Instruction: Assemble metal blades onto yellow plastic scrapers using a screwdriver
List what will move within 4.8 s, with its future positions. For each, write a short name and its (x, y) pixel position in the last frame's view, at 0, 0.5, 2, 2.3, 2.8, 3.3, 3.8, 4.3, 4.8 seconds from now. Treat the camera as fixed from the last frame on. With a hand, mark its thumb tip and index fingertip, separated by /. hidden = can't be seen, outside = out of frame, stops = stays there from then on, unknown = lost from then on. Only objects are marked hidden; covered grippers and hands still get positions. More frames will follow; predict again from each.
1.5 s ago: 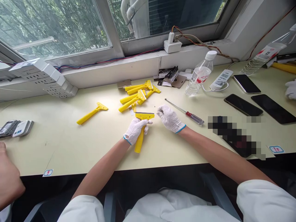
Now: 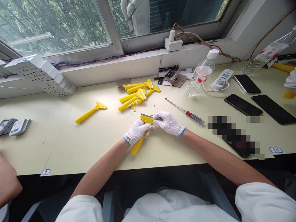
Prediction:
left hand: (153, 126)/(152, 131) (153, 127)/(149, 134) (152, 129)/(152, 134) (152, 129)/(153, 133) (152, 129)/(154, 133) (152, 129)/(149, 137) (152, 128)/(155, 132) (152, 128)/(149, 136) (153, 128)/(155, 131)
right hand: (155, 121)/(153, 121) (155, 121)/(154, 122) (152, 128)/(152, 120) (152, 128)/(153, 120) (153, 128)/(153, 120) (152, 128)/(153, 121) (152, 128)/(153, 120) (152, 128)/(153, 120) (156, 123)/(157, 123)

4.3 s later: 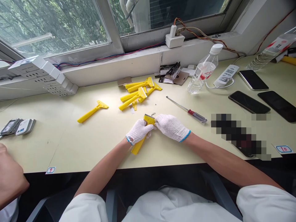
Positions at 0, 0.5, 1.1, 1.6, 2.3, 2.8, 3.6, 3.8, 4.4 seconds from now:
yellow plastic scraper with metal blade: (143, 133) (143, 133) (141, 130) (140, 128) (140, 128) (138, 128) (135, 127) (135, 127) (137, 129)
screwdriver with red and clear handle: (188, 111) (188, 111) (182, 117) (178, 121) (170, 131) stops
left hand: (153, 127)/(151, 135) (154, 127)/(156, 130) (150, 121)/(151, 125) (147, 118)/(148, 119) (148, 118)/(149, 119) (147, 120)/(149, 121) (145, 123)/(146, 126) (145, 123)/(146, 124) (147, 125)/(148, 128)
right hand: (153, 127)/(154, 118) (157, 122)/(159, 121) unknown

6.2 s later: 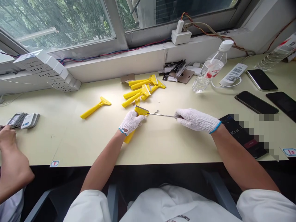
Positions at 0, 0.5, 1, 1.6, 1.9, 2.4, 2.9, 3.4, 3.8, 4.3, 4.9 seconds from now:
screwdriver with red and clear handle: (177, 117) (176, 118) (176, 117) (175, 118) (173, 118) (173, 117) (172, 120) (173, 117) (169, 117) (167, 110) (167, 109)
small metal screw: (147, 113) (147, 114) (147, 114) (146, 114) (145, 114) (144, 113) (144, 113) (144, 113) (141, 112) stops
left hand: (146, 117)/(141, 122) (146, 117)/(140, 122) (146, 117)/(141, 123) (145, 118)/(141, 121) (144, 116)/(139, 121) (144, 116)/(140, 120) (144, 116)/(140, 120) (143, 116)/(139, 120) (141, 114)/(138, 118) (141, 115)/(139, 116) (140, 115)/(140, 116)
right hand: (177, 119)/(176, 120) (171, 123)/(171, 117) (172, 121)/(170, 117) (170, 122)/(171, 117) (174, 121)/(168, 117) (169, 124)/(169, 117) (175, 122)/(171, 118) (172, 119)/(171, 115) (173, 122)/(172, 112) (175, 113)/(179, 105) (176, 110)/(176, 105)

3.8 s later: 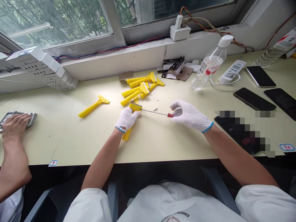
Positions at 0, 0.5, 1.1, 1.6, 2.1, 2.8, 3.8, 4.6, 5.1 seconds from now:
screwdriver with red and clear handle: (168, 115) (166, 107) (166, 106) (166, 108) (167, 110) (166, 105) stops
right hand: (172, 120)/(171, 110) (174, 111)/(178, 103) (175, 107)/(175, 103) (174, 110)/(173, 106) (171, 113)/(174, 105) (174, 104)/(176, 103) stops

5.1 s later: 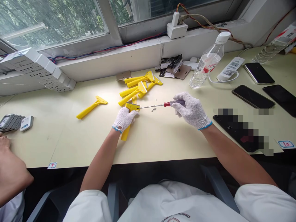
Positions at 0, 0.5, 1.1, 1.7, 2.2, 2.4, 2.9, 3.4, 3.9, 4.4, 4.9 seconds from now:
right hand: (171, 104)/(173, 101) (171, 106)/(174, 100) (172, 104)/(173, 100) (172, 104)/(173, 102) (176, 102)/(178, 97) (178, 102)/(180, 96) (176, 101)/(180, 96) (178, 104)/(181, 97) stops

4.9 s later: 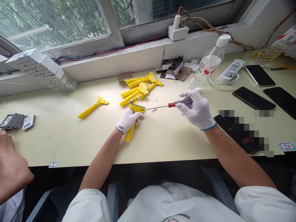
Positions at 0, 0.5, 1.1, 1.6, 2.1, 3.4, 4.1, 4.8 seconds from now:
screwdriver with red and clear handle: (168, 105) (168, 106) (168, 106) (167, 106) (168, 105) (166, 106) (168, 116) (169, 119)
left hand: (142, 115)/(142, 116) (142, 115)/(142, 117) (142, 115)/(142, 116) (141, 114)/(142, 115) (142, 115)/(142, 116) (141, 114)/(140, 115) (143, 114)/(141, 114) (139, 105)/(143, 103)
right hand: (177, 105)/(180, 97) (177, 107)/(179, 99) (177, 107)/(179, 99) (176, 107)/(177, 104) (176, 104)/(179, 101) (173, 109)/(175, 105) (170, 117)/(169, 117) (167, 114)/(170, 119)

